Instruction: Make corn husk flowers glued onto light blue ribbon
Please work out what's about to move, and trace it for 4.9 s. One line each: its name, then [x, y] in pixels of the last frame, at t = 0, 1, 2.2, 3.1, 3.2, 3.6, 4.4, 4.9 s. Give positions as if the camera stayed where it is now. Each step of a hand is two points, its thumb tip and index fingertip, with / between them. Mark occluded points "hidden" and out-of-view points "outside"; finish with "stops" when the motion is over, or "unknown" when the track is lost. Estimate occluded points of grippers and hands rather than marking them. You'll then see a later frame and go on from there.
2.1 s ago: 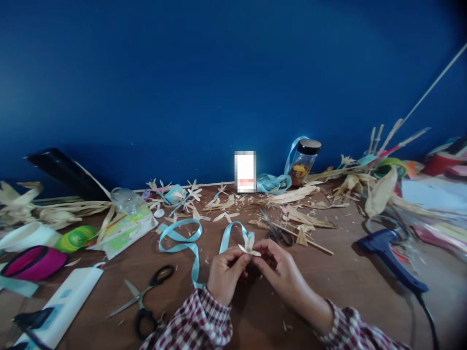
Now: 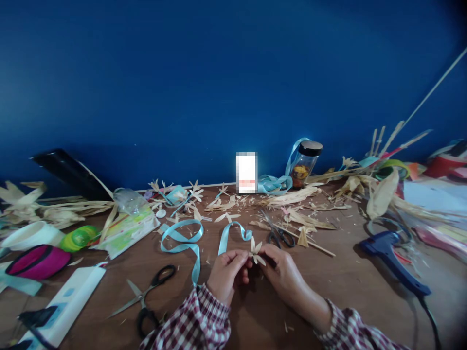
corn husk flower: [255, 253] [252, 258] [252, 257] [250, 256] [254, 251] [256, 249] [185, 202] hidden
left hand: [250, 251]/[251, 258] [250, 253]/[250, 258] [251, 251]/[250, 264] [246, 248]/[250, 255] [250, 253]/[253, 250] [258, 260]/[256, 259] [188, 206]/[186, 205] [217, 194]/[215, 191]
right hand: [260, 260]/[254, 265] [260, 261]/[254, 264] [260, 260]/[258, 265] [255, 259]/[253, 262] [256, 257]/[254, 256] [257, 255]/[257, 254] [254, 260]/[258, 270] [250, 268]/[252, 276]

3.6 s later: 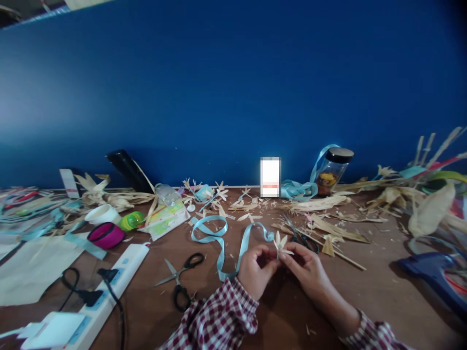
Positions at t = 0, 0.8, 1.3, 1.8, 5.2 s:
corn husk flower: [281, 246] [214, 199] hidden hidden [190, 184]
left hand: [280, 259]/[278, 258] [217, 202]/[214, 201] [240, 194]/[238, 192] [238, 195]/[235, 192] [214, 203]/[214, 202]
right hand: [280, 253]/[280, 253] [277, 257]/[280, 268] [271, 265]/[273, 273] [270, 266]/[271, 271] [278, 253]/[283, 266]

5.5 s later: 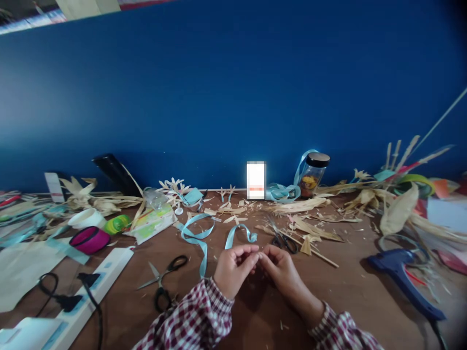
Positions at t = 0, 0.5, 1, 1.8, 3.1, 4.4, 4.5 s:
left hand: [259, 256]/[260, 250] [254, 264]/[256, 264] [256, 261]/[256, 260] [257, 263]/[251, 266] [251, 255]/[253, 256] [255, 265]/[250, 286] [253, 263]/[254, 281]
right hand: [257, 253]/[263, 263] [252, 261]/[258, 270] [253, 256]/[259, 265] [256, 259]/[258, 244] [265, 267]/[259, 273] [230, 219]/[228, 220] [230, 215]/[230, 217]

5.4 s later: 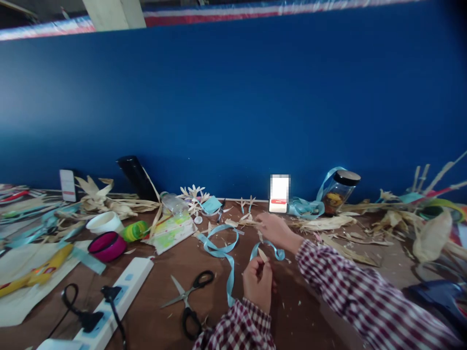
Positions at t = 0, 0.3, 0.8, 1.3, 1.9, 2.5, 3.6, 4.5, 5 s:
corn husk petal: [263, 256] [264, 255] [267, 255] [267, 254] [267, 255] [267, 254] [267, 255] [281, 263] [281, 262]
corn husk petal: hidden hidden hidden hidden hidden hidden [270, 221] [289, 263] [290, 263]
long corn husk strip: [248, 222] [248, 221] [275, 230] stops
left hand: [272, 258]/[272, 263] [272, 261]/[273, 264] [274, 260]/[274, 261] [275, 260]/[275, 261] [274, 259]/[275, 261] [273, 260]/[274, 261] [274, 259]/[275, 264] [290, 274]/[288, 272] [291, 274]/[287, 275]
right hand: [259, 225]/[256, 223] [255, 225]/[253, 225] [273, 220]/[266, 219] [272, 222]/[267, 218] [262, 235]/[262, 237] [270, 234]/[269, 237] [270, 227]/[271, 231] [288, 267]/[288, 272] [292, 267]/[285, 264]

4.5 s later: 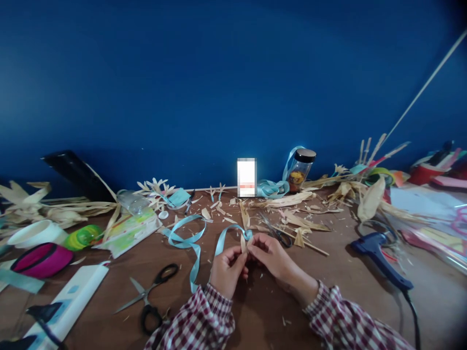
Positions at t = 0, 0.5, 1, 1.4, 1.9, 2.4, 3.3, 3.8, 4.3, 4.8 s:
left hand: [250, 252]/[250, 251] [250, 252]/[250, 253] [250, 250]/[249, 257] [251, 251]/[250, 253] [252, 254]/[252, 250] [251, 253]/[243, 238] [252, 253]/[249, 255] stops

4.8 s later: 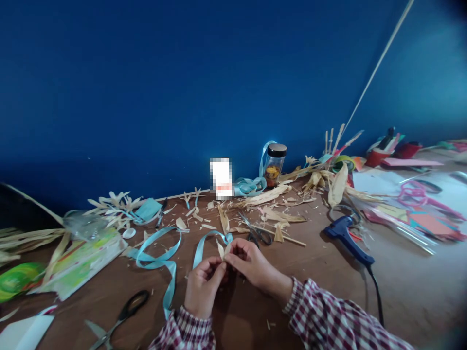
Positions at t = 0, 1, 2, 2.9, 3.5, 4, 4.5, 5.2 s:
blue hot glue gun: [347, 236] [347, 236] [347, 236] [347, 236] [347, 236] [347, 236] [345, 235] [352, 225]
right hand: [224, 256]/[229, 259] [225, 256]/[228, 259] [227, 255]/[228, 260] [229, 250]/[229, 247] [236, 247]/[235, 241] [241, 245]/[236, 238] [341, 244]/[348, 234] [362, 238]/[361, 229]

